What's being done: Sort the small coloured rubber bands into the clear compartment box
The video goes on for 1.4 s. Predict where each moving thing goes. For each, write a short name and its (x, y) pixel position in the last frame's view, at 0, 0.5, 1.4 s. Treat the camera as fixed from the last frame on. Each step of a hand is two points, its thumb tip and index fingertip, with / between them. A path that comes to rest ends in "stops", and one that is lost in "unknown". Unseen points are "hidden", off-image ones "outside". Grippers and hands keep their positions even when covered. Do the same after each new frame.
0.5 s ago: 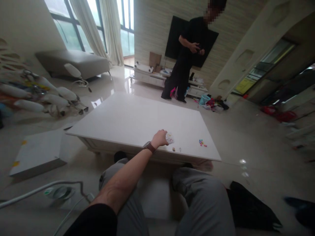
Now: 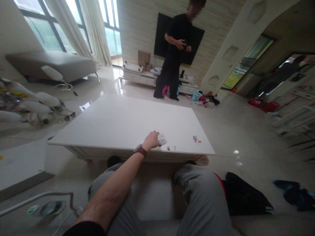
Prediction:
clear plastic compartment box: (161, 139) (158, 143) (158, 147)
left hand: (160, 146)/(159, 137) (155, 149)/(156, 140) (157, 148)/(157, 145)

